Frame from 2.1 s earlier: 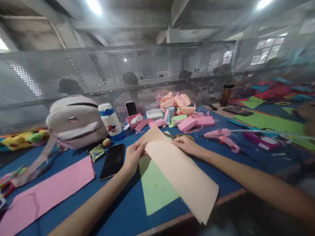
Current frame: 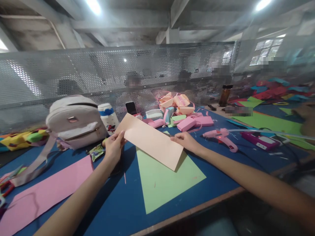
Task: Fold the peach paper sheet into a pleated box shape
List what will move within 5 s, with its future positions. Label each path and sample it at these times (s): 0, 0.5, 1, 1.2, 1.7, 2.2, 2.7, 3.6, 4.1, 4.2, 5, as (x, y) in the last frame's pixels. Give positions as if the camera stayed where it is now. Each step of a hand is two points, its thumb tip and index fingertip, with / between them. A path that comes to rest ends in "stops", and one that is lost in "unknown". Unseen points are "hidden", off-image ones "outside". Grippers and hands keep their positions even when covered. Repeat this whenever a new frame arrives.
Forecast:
folded peach paper sheet: (151, 141) (146, 139) (143, 138) (158, 155) (169, 159) (168, 156) (167, 158) (157, 145) (161, 143) (162, 145) (157, 147)
left hand: (123, 129)/(124, 130) (117, 129)/(119, 130) (113, 128)/(115, 128) (129, 132)/(131, 132) (150, 142)/(150, 146) (160, 147)/(158, 155) (160, 147)/(156, 157) (149, 141)/(146, 148) (164, 153)/(163, 150) (162, 151)/(161, 161) (163, 173)/(170, 171)
right hand: (170, 138)/(179, 144) (170, 138)/(178, 144) (174, 131)/(173, 134) (172, 133)/(167, 137) (168, 146)/(171, 148) (168, 144)/(169, 145) (168, 148)/(170, 148) (167, 159)/(173, 159) (167, 147)/(165, 144) (167, 146)/(165, 140) (172, 176)/(165, 168)

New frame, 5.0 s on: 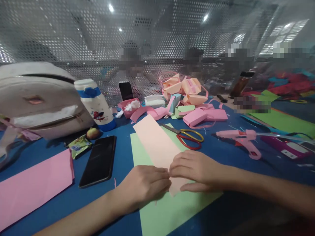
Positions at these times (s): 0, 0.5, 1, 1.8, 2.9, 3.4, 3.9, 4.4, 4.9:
left hand: (168, 188)/(177, 185) (167, 182)/(174, 179) (161, 183)/(168, 182) (167, 193)/(174, 191) (165, 192)/(171, 193) (165, 190)/(172, 192) (167, 193)/(176, 190) (163, 196)/(173, 184) (157, 197)/(172, 185)
right hand: (180, 193)/(169, 179) (179, 189)/(179, 183) (180, 185)/(180, 181) (179, 179)/(178, 184) (179, 185)/(182, 188) (178, 184)/(182, 187) (179, 184)/(176, 181) (179, 174)/(172, 173) (177, 179)/(164, 163)

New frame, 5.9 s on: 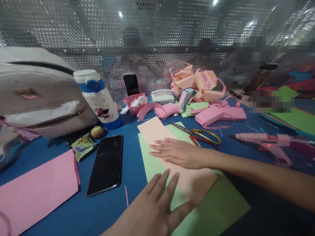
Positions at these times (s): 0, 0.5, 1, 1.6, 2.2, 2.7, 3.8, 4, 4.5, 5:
folded peach paper sheet: (170, 164) (172, 164) (172, 159) (196, 185) (202, 187) (198, 185) (199, 189) (200, 189) (201, 189) (204, 197)
left hand: (178, 218)/(198, 202) (176, 223)/(197, 202) outside/(194, 201) (187, 230)/(198, 218) (165, 185)/(170, 176) (165, 183)/(167, 173) (165, 185)/(169, 172) (166, 185)/(169, 171) (167, 188)/(169, 172) (164, 190)/(170, 176)
right hand: (163, 160)/(148, 155) (147, 152)/(135, 142) (141, 124)/(140, 121) (149, 137)/(154, 139) (159, 152)/(163, 154) (158, 157)/(164, 155) (157, 159)/(163, 157) (157, 159)/(163, 157) (160, 163)/(167, 150) (162, 162)/(168, 161)

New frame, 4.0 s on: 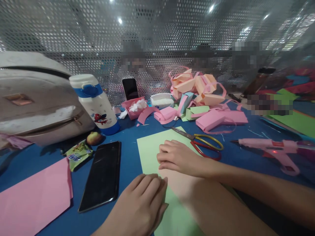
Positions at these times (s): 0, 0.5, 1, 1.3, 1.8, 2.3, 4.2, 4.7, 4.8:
folded peach paper sheet: (204, 202) (206, 203) (210, 212) (201, 201) (195, 192) (195, 192) (174, 190) (175, 188) (174, 187)
left hand: (167, 198)/(171, 181) (169, 203)/(171, 182) (165, 204)/(172, 187) (159, 188)/(165, 171) (153, 182)/(161, 169) (152, 186)/(160, 176) (166, 178)/(160, 194) (167, 179)/(160, 196) unknown
right hand: (157, 168)/(163, 165) (161, 172)/(168, 157) (163, 172)/(169, 170) (155, 155)/(159, 157) (150, 151)/(153, 152) (153, 152)/(154, 152) (153, 131)/(152, 129) (156, 126)/(155, 123) (156, 127)/(155, 123)

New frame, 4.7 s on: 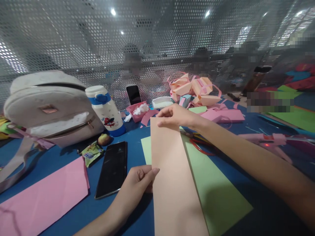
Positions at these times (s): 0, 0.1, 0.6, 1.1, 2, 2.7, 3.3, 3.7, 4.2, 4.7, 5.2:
folded peach paper sheet: (173, 176) (173, 176) (174, 176) (175, 177) (191, 205) (188, 194) (198, 179) (196, 181) (191, 183) (183, 175) (184, 176)
right hand: (157, 125)/(156, 123) (156, 126)/(156, 123) (156, 126)/(155, 124) (161, 126)/(168, 124) (178, 182)/(178, 185) (181, 175)/(179, 176) (188, 158)/(189, 158) (181, 160)/(183, 163) (178, 163)/(177, 167) (158, 162)/(162, 164) (161, 160)/(161, 165)

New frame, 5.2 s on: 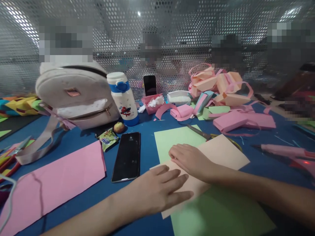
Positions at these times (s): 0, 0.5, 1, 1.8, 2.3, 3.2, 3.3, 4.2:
folded peach paper sheet: (199, 177) (200, 178) (199, 175) (192, 170) (194, 167) (198, 164) (199, 165) (183, 175)
left hand: (178, 195)/(192, 192) (161, 229)/(177, 213) (165, 215)/(182, 204) (165, 195)/(184, 198) unknown
right hand: (174, 156)/(174, 161) (175, 156)/(174, 161) (175, 156)/(174, 162) (212, 214)/(195, 184) (250, 203)/(232, 166) (226, 194)/(209, 181) (221, 209)/(204, 184) (255, 205)/(239, 178)

